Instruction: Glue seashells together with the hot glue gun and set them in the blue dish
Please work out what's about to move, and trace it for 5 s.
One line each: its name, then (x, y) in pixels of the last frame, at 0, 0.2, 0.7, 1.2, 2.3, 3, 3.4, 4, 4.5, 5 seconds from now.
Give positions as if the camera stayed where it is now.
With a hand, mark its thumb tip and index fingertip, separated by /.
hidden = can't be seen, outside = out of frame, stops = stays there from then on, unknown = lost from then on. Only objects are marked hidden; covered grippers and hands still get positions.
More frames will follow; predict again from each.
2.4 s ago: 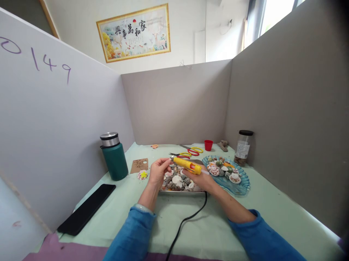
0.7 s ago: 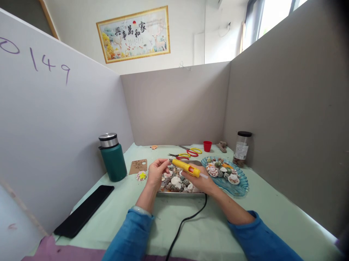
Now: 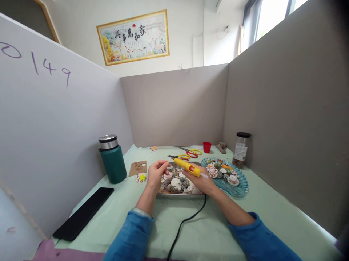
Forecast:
yellow hot glue gun: (188, 167) (186, 167) (186, 168) (186, 168) (185, 172) stops

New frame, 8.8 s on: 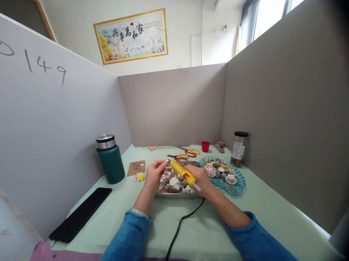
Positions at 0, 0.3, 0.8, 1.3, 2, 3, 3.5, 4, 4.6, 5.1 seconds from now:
yellow hot glue gun: (183, 172) (183, 172) (183, 172) (183, 171) (184, 171) (182, 175) (181, 185) stops
small white seashell: (168, 161) (168, 161) (168, 161) (168, 161) (168, 161) (164, 159) (156, 158) (153, 155) (154, 155) (163, 157)
left hand: (168, 163)/(167, 163) (167, 163)/(167, 163) (168, 163)/(167, 164) (168, 163)/(167, 164) (168, 163)/(167, 164) (164, 161)/(163, 162) (156, 158)/(155, 159) (153, 157)/(152, 158) (155, 157)/(154, 158) (164, 160)/(163, 159)
right hand: (186, 175)/(183, 175) (186, 175)/(184, 175) (187, 175)/(185, 174) (187, 175)/(185, 175) (187, 173)/(185, 173) (187, 179)/(186, 177) (171, 177)/(170, 179) (163, 175)/(164, 176) (164, 164)/(164, 167) (166, 166)/(166, 171)

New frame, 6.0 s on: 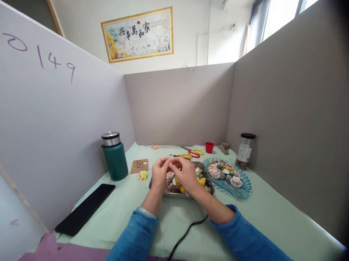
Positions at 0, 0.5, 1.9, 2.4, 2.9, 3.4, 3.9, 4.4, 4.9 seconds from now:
small white seashell: (171, 159) (172, 162) (176, 161) (177, 162) (176, 163) (176, 160) (176, 162) (176, 162) (230, 154)
small round white seashell: (171, 163) (172, 165) (177, 160) (178, 161) (177, 162) (177, 159) (177, 162) (177, 162) (231, 154)
left hand: (172, 160)/(169, 160) (173, 160)/(171, 161) (176, 162)/(175, 162) (176, 162)/(176, 161) (178, 165)/(175, 164) (176, 163)/(172, 163) (178, 165)/(175, 164) (178, 164)/(172, 159) (177, 162)/(173, 159)
right hand: (172, 164)/(171, 164) (173, 163)/(175, 163) (179, 159)/(181, 158) (181, 157)/(179, 159) (179, 160)/(177, 162) (181, 160)/(177, 157) (179, 162)/(176, 161) (178, 163)/(177, 163) (229, 155)/(229, 155)

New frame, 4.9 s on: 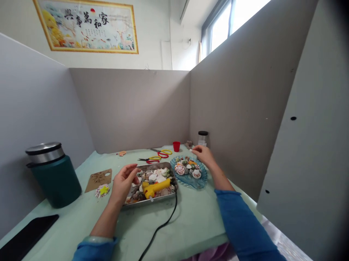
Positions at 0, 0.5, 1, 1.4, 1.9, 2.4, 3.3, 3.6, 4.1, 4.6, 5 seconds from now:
small white seashell: (190, 151) (198, 159) (198, 159) (198, 160) (198, 157) (193, 156) (197, 159) stops
small round white seashell: (191, 151) (199, 159) (199, 159) (198, 160) (198, 157) (194, 156) (197, 158) stops
right hand: (190, 152)/(190, 152) (198, 161)/(197, 160) (200, 160)/(199, 160) (199, 161)/(198, 161) (199, 160)/(199, 161) (194, 158)/(192, 158) (198, 160)/(196, 160) (197, 161)/(194, 161) (196, 160)/(195, 161) (197, 160)/(193, 161) (200, 161)/(196, 162)

